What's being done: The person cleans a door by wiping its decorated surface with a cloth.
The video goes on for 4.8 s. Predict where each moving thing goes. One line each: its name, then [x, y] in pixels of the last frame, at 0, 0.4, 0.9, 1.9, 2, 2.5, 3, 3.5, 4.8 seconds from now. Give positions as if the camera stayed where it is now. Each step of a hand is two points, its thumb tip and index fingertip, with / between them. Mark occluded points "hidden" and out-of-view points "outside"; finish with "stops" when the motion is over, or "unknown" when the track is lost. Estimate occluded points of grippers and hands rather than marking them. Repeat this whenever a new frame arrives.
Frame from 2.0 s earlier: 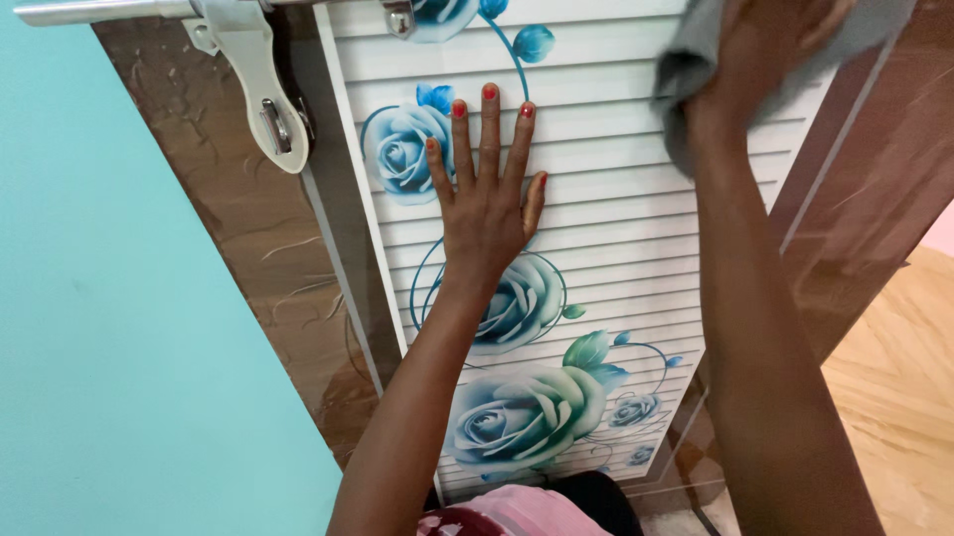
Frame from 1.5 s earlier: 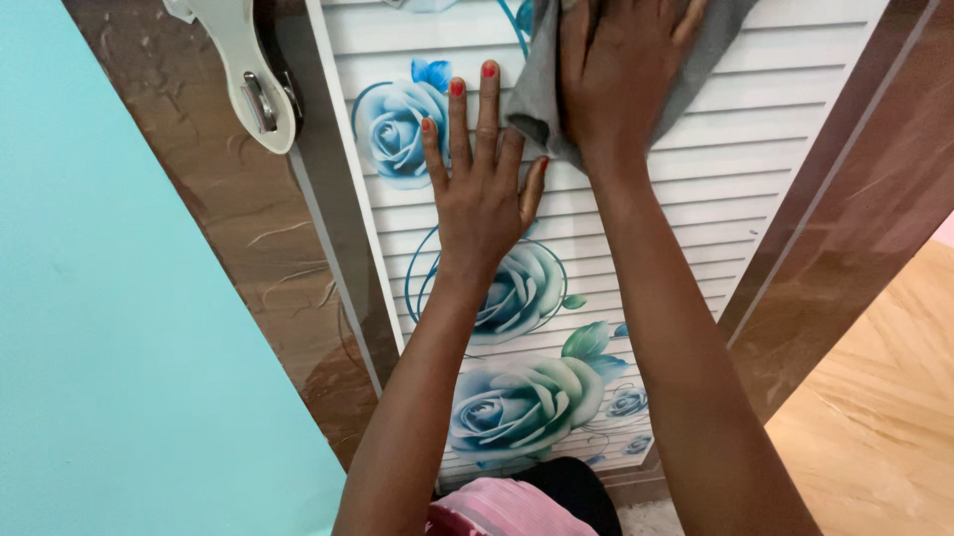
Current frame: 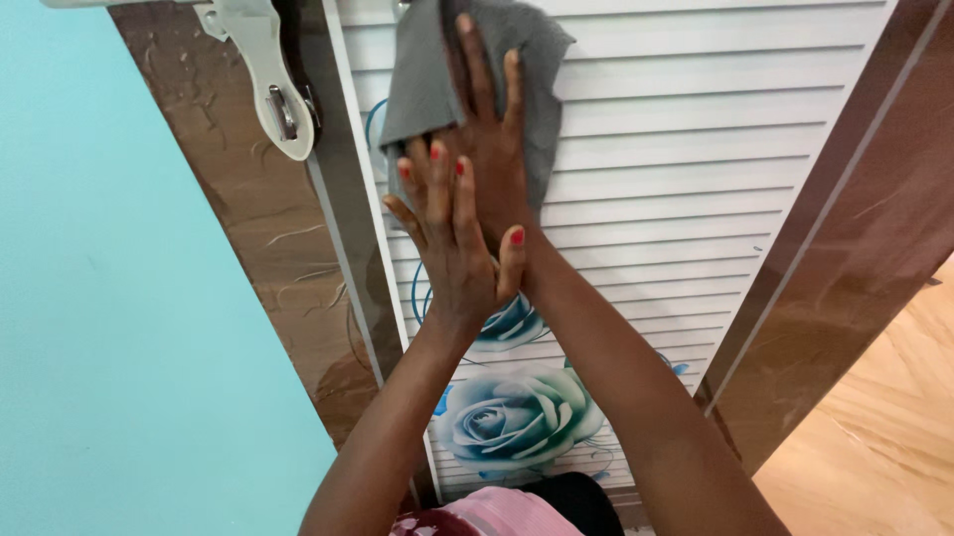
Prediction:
gray cleaning cloth: [471, 101] [438, 171] [443, 201] [486, 168] [465, 155] [415, 162] [445, 157] [472, 271] [422, 225]
left hand: [516, 222]/[463, 163] [463, 160]/[411, 95] [504, 215]/[491, 155] [551, 199]/[543, 114] [522, 178]/[490, 93] [504, 182]/[478, 111] [514, 175]/[480, 89] [537, 299]/[538, 249] [481, 236]/[438, 187]
right hand: [399, 118]/[417, 50] [435, 220]/[427, 157] [498, 172]/[487, 116] [592, 136]/[606, 82] [588, 138]/[605, 83] [587, 140]/[606, 85] [600, 138]/[607, 83] [598, 140]/[608, 81] [568, 151]/[606, 94]

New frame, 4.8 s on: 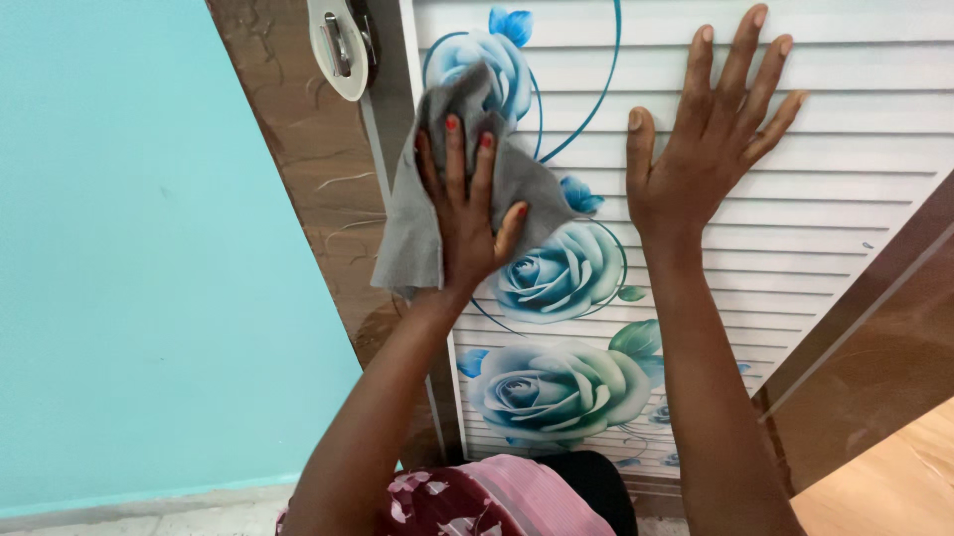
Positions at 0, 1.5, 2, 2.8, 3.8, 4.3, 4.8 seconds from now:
gray cleaning cloth: [462, 182] [448, 177] [355, 230] [503, 187] [618, 136] [649, 95] [677, 57]
left hand: [526, 201]/[483, 140] [523, 210]/[492, 145] [427, 241]/[366, 183] [580, 227]/[569, 163] [636, 108]/[619, 33] [519, 138]/[499, 64] [517, 149]/[485, 74]
right hand: [642, 108]/[703, 39] [646, 119]/[695, 59] [649, 120]/[696, 60] [642, 126]/[688, 67] [561, 235]/[571, 194] unknown

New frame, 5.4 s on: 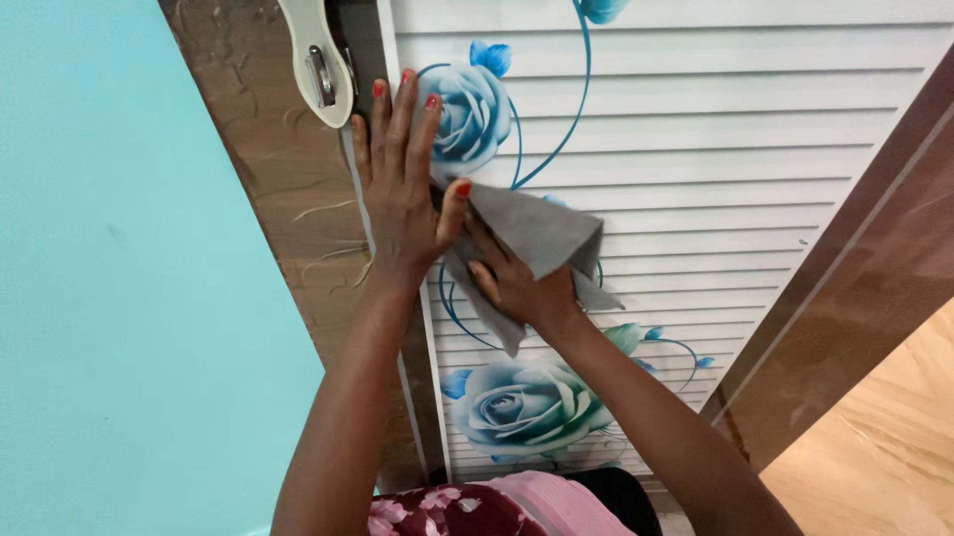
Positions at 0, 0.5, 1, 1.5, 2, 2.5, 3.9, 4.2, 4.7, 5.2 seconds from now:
gray cleaning cloth: [522, 253] [689, 237] [610, 225] [528, 213] [765, 132] [797, 2] [814, 151] [673, 110] [573, 196] [636, 308]
left hand: [463, 180]/[430, 101] [494, 175]/[444, 105] [490, 175]/[438, 103] [468, 178]/[422, 103] [471, 170]/[433, 104] [480, 172]/[428, 103] [454, 165]/[428, 101] [456, 167]/[416, 102] [440, 172]/[420, 106] [457, 173]/[422, 111]
right hand: [474, 264]/[470, 214] [652, 236]/[665, 189] unknown

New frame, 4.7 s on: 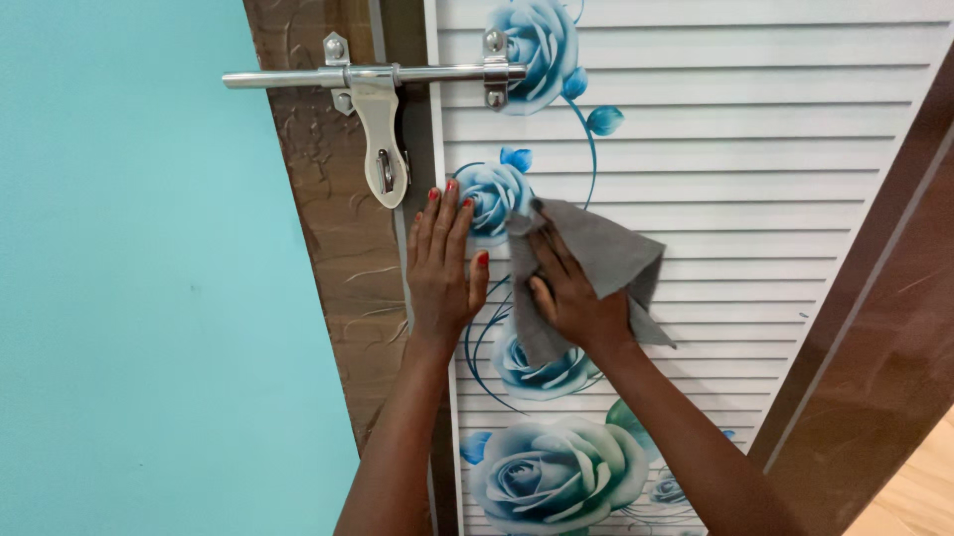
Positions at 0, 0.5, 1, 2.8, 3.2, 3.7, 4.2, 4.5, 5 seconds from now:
gray cleaning cloth: [584, 271] [647, 373] [588, 182] hidden [616, 207] [567, 315] [582, 184] [484, 239] [672, 190]
left hand: [480, 249]/[468, 203] [492, 250]/[469, 206] [485, 253]/[459, 207] [667, 253]/[628, 198] [612, 230]/[592, 178] [477, 290]/[467, 239] [472, 296]/[430, 249] [459, 294]/[426, 250] [452, 291]/[435, 251]
right hand: [532, 282]/[534, 232] [582, 349]/[590, 311] [529, 200]/[525, 142] unknown

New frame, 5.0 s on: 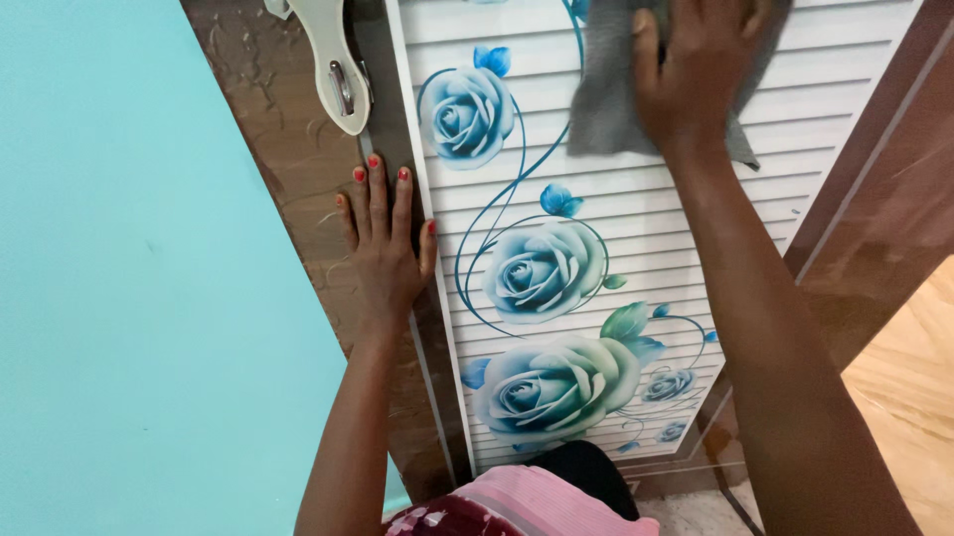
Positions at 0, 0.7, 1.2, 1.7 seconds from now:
gray cleaning cloth: [674, 71] [463, 184] [569, 223] [528, 62]
right hand: [635, 28]/outside [418, 192]/[390, 143] [522, 243]/[507, 201] [476, 5]/outside

